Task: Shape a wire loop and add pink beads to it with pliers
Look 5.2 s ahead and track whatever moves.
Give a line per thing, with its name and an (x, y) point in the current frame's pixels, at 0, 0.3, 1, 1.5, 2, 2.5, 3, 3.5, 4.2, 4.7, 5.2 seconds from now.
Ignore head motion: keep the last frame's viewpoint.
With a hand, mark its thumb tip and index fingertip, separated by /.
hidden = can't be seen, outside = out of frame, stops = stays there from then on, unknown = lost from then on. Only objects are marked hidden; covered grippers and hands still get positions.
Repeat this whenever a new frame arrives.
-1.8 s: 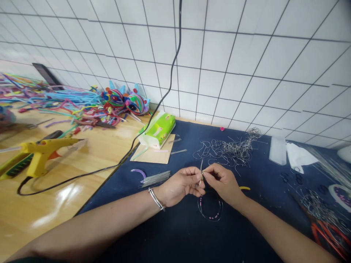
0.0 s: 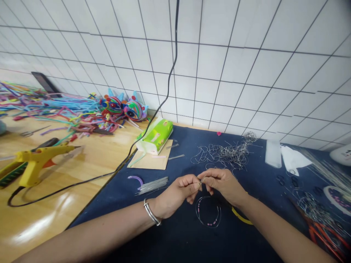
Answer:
left hand: (201, 184)/(200, 190) (201, 184)/(200, 190) (201, 186)/(199, 193) (201, 185)/(202, 192) (201, 186)/(201, 195) (200, 186)/(204, 189) (196, 185)/(207, 188) (199, 193)/(206, 193) (200, 189)/(203, 188) stops
right hand: (204, 179)/(199, 179) (204, 179)/(203, 183) (205, 181)/(206, 185) (205, 181)/(202, 184) (203, 184)/(199, 184) (206, 173)/(204, 175) (209, 172)/(207, 175) (207, 173)/(205, 174) (206, 173)/(206, 178) (203, 178)/(205, 185) (204, 176)/(204, 182)

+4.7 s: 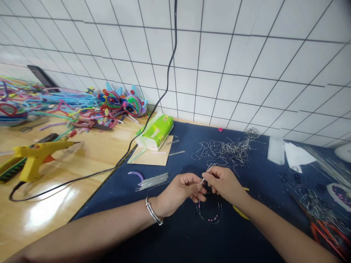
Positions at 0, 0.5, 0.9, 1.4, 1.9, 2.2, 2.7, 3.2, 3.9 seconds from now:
left hand: (204, 184)/(205, 186) (202, 183)/(204, 187) (203, 184)/(204, 186) (204, 184)/(203, 187) (203, 184)/(203, 187) (202, 183)/(203, 186) (201, 181)/(207, 180) (201, 185)/(203, 186) (202, 185)/(202, 186)

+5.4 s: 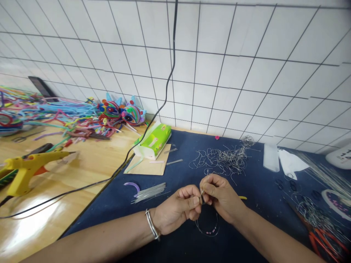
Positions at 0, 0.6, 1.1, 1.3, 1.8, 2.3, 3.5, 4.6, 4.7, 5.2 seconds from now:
small bunch of thin silver wires: (202, 196) (201, 185) (200, 186) (199, 187) (199, 187) (199, 186) (200, 190) (200, 186) stops
left hand: (200, 198)/(198, 200) (196, 193)/(194, 197) (194, 192)/(193, 197) (193, 192)/(193, 197) (191, 191)/(191, 198) (197, 190)/(195, 195) (198, 195)/(196, 202) (198, 194)/(196, 199) stops
right hand: (203, 185)/(205, 189) (205, 178)/(206, 186) (202, 180)/(203, 188) (201, 182)/(202, 189) (201, 182)/(202, 189) (201, 184)/(202, 187) (201, 184)/(204, 188) (200, 186)/(202, 189) (200, 187)/(201, 190) (205, 179)/(205, 184)

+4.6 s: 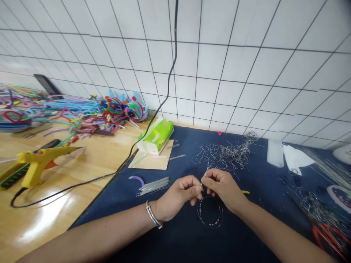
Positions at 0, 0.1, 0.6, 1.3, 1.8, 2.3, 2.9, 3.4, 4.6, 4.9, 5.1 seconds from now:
right hand: (204, 180)/(205, 183) (203, 180)/(205, 183) (208, 173)/(208, 178) (210, 171)/(209, 175) (207, 174)/(205, 177) (204, 180)/(204, 183) (204, 181)/(206, 184) (207, 174)/(207, 178) (209, 171)/(207, 178) (211, 171)/(208, 178) (214, 167)/(211, 166)

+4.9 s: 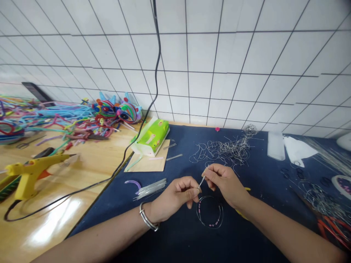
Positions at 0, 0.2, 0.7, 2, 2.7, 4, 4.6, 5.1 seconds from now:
small bunch of thin silver wires: (203, 180) (202, 174) (196, 181) (200, 187) stops
left hand: (200, 191)/(200, 195) (195, 184)/(197, 188) (189, 183)/(194, 185) (191, 185)/(195, 190) (195, 189)/(200, 188) (193, 186)/(199, 190) (194, 187)/(198, 191) (195, 189)/(196, 194)
right hand: (207, 170)/(205, 178) (210, 166)/(207, 165) (201, 181)/(198, 181) (208, 187)/(207, 191) (207, 187)/(207, 192) (207, 187)/(207, 193) (207, 188)/(207, 193) (203, 189)/(203, 193)

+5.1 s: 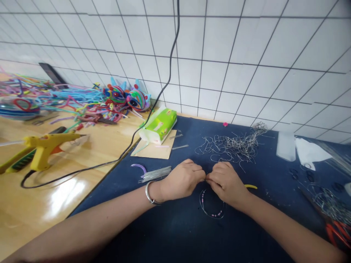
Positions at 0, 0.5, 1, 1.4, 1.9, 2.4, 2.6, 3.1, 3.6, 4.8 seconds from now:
left hand: (201, 178)/(201, 183) (199, 177)/(206, 178) (197, 166)/(202, 166) (206, 182)/(208, 182) (201, 178)/(201, 182) (202, 178)/(205, 181) (203, 179)/(206, 182) (203, 181)/(205, 184) (202, 182)/(206, 185) (196, 166)/(207, 172)
right hand: (208, 179)/(208, 183) (213, 179)/(213, 185) (215, 177)/(215, 182) (211, 180)/(211, 186) (215, 179)/(215, 185) (213, 180)/(210, 177) (213, 182)/(209, 180) (213, 182)/(211, 186) (211, 182)/(210, 185) (218, 175)/(218, 180)

